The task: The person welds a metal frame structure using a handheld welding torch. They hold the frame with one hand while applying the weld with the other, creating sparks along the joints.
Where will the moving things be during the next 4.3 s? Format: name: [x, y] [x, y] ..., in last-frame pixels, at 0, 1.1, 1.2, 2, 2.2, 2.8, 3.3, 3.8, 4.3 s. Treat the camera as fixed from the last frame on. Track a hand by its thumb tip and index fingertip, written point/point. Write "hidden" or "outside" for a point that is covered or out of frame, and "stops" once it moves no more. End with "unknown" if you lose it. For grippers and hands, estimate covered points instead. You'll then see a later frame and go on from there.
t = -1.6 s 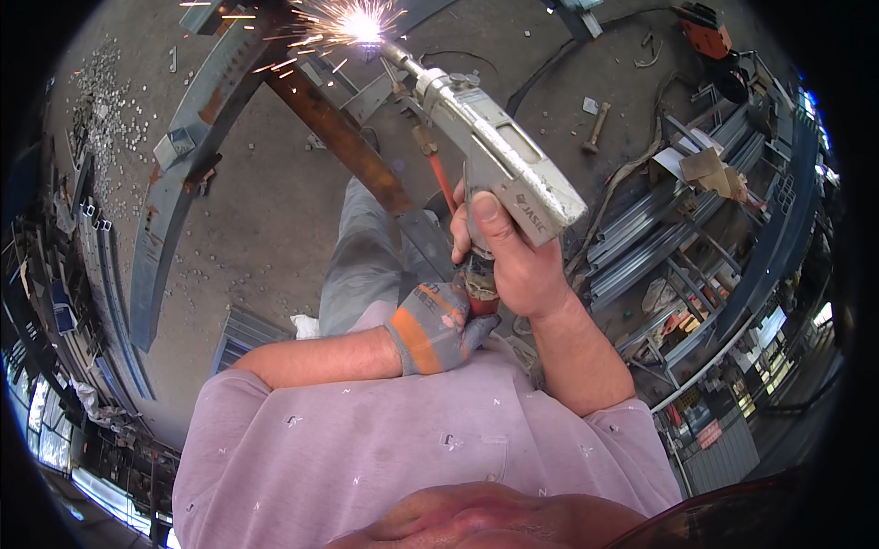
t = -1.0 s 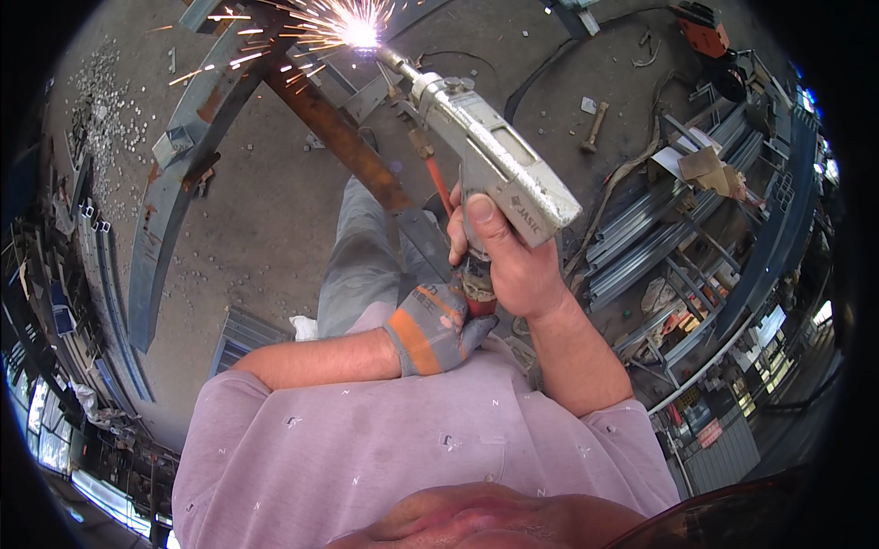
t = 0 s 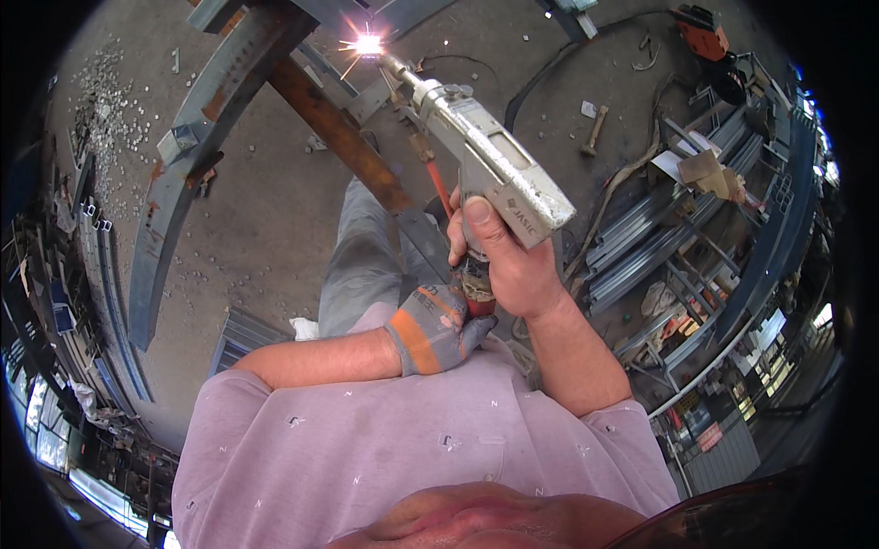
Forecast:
silver handheld welding torch: [483, 159] [621, 207] [627, 213] [763, 236] [780, 186] outside outside outside hidden
left hand: [487, 325]/[480, 324] [537, 317]/[532, 306] [544, 315]/[545, 293] [407, 225]/[383, 211] [391, 205]/[361, 199] [298, 146]/[326, 160] [305, 168]/[327, 181] [311, 169]/[330, 184] [314, 168]/[332, 182]
right hand: [472, 201]/[452, 191] [611, 279]/[587, 227] [620, 281]/[599, 234] [738, 253]/[743, 239] [756, 210]/[755, 194] outside outside outside outside

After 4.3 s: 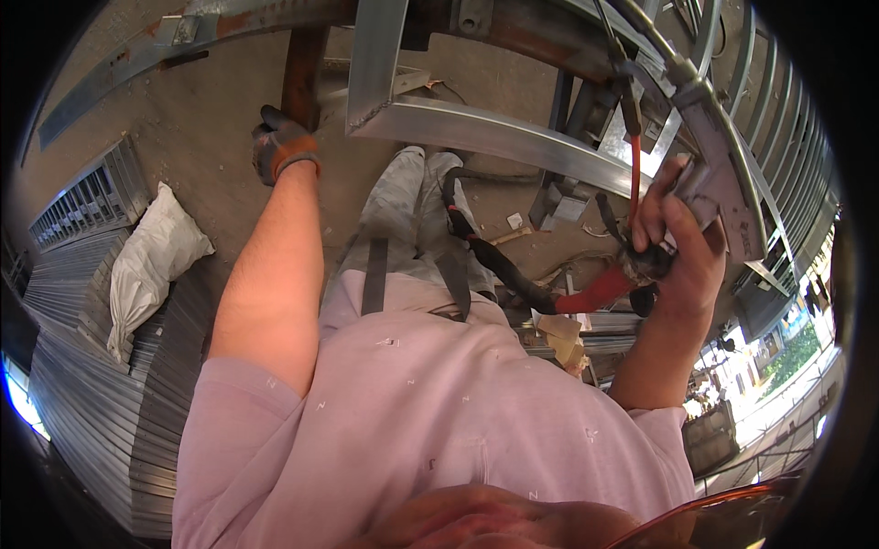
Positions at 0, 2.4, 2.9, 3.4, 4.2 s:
silver handheld welding torch: [711, 158] [526, 229] [529, 223] [695, 264] [757, 238]
right hand: [665, 198]/[658, 161] [509, 284]/[510, 244] [510, 278]/[511, 240] [636, 292]/[651, 264] [738, 282]/[748, 259]

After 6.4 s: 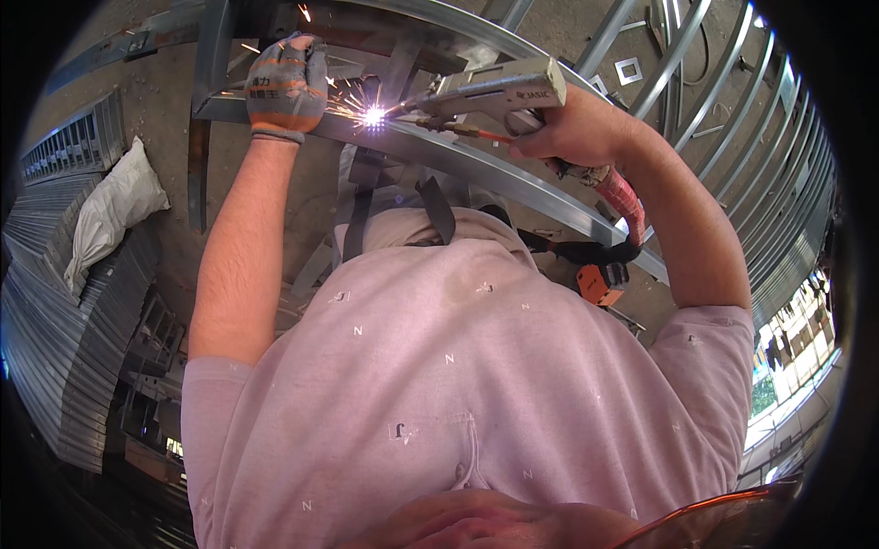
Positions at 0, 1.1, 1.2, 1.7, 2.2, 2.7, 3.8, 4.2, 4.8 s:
silver handheld welding torch: [494, 93] [559, 142] [557, 141] [553, 139] [554, 139] [556, 141] [531, 137] stops
left hand: [316, 55]/[313, 34] [309, 54]/[308, 37] [308, 52]/[307, 36] [308, 50]/[303, 38] [307, 51]/[301, 39] [305, 49]/[299, 39] [335, 27]/[324, 16] [343, 31]/[335, 20] [344, 34]/[339, 21]
right hand: [517, 151]/[501, 117] [573, 195]/[560, 151] [572, 192]/[559, 150] [568, 190]/[555, 151] [570, 191]/[556, 150] [572, 193]/[558, 152] [542, 173]/[554, 157] stops

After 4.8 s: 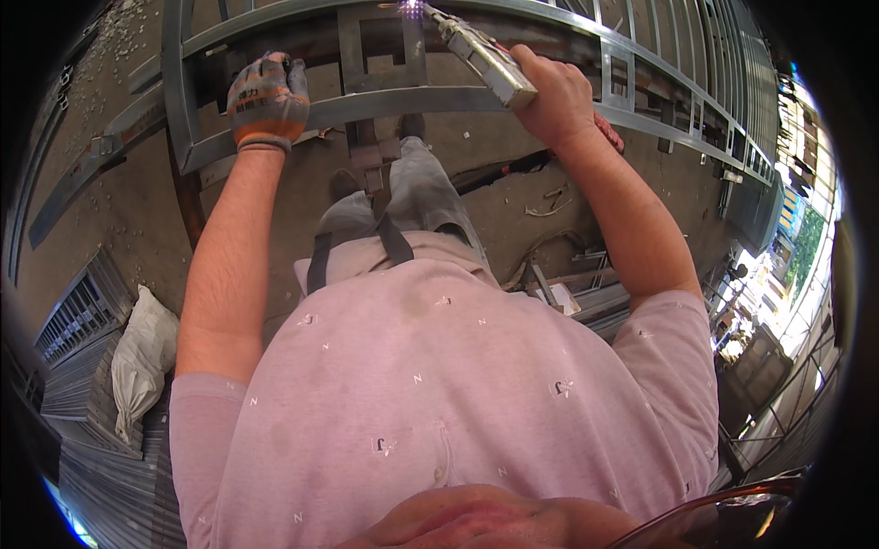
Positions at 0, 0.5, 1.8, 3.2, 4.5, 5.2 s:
silver handheld welding torch: [488, 62] [491, 62] [424, 51] [435, 51] outside outside
left hand: [292, 63]/[282, 57] [293, 61]/[283, 54] [307, 61]/[294, 60] [312, 59]/[297, 63] [300, 111]/[290, 113] [300, 118]/[290, 117]
right hand: [514, 81]/[518, 65] [518, 82]/[522, 65] [463, 71]/[450, 44] [473, 70]/[466, 48] outside outside

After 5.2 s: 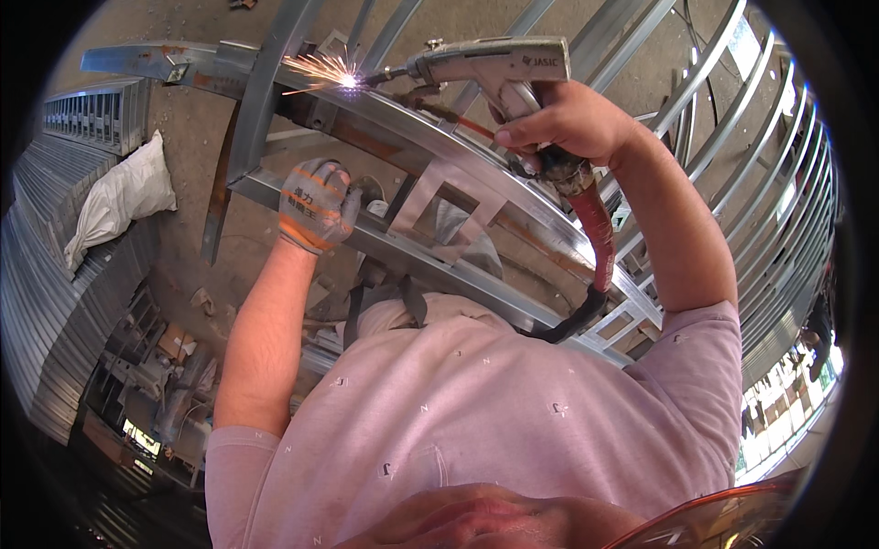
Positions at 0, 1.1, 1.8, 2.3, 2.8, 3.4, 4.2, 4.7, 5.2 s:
silver handheld welding torch: [494, 66] [501, 73] [533, 86] [575, 134] [571, 133] [570, 134] [578, 140] [598, 153] [624, 196]
left hand: [353, 188]/[345, 182] [349, 187]/[345, 182] [347, 184]/[343, 180] [345, 184]/[341, 183] [342, 185]/[338, 181] [338, 185]/[335, 182] [337, 185]/[333, 183] [335, 182]/[333, 182] [332, 180]/[327, 180]
right hand: [502, 141]/[499, 125] [510, 144]/[512, 134] [540, 156]/[538, 142] [580, 204]/[570, 179] [578, 203]/[569, 182] [578, 204]/[574, 189] [583, 210]/[577, 192] [601, 221]/[596, 202] [622, 257]/[616, 233]

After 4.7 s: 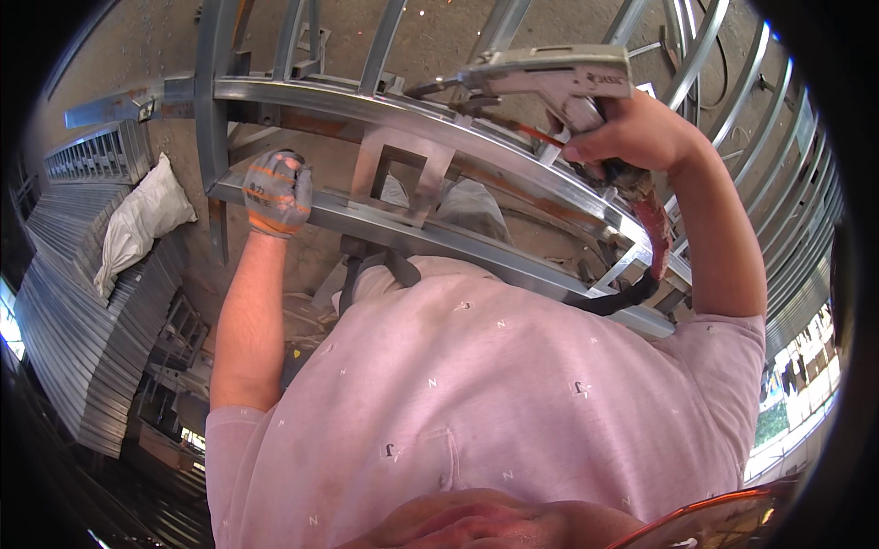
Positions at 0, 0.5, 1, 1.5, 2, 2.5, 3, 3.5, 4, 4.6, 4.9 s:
silver handheld welding torch: [552, 78] [600, 123] [600, 121] [601, 122] [606, 125] [616, 132] [603, 121] stops
right hand: [571, 154]/[565, 135] [610, 194]/[600, 167] [608, 193]/[597, 167] [609, 193]/[601, 172] [614, 196]/[607, 175] [621, 198]/[609, 167] [610, 193]/[603, 169] [609, 192]/[601, 169] [608, 190]/[603, 172] [611, 191]/[602, 168] [612, 191]/[600, 165]

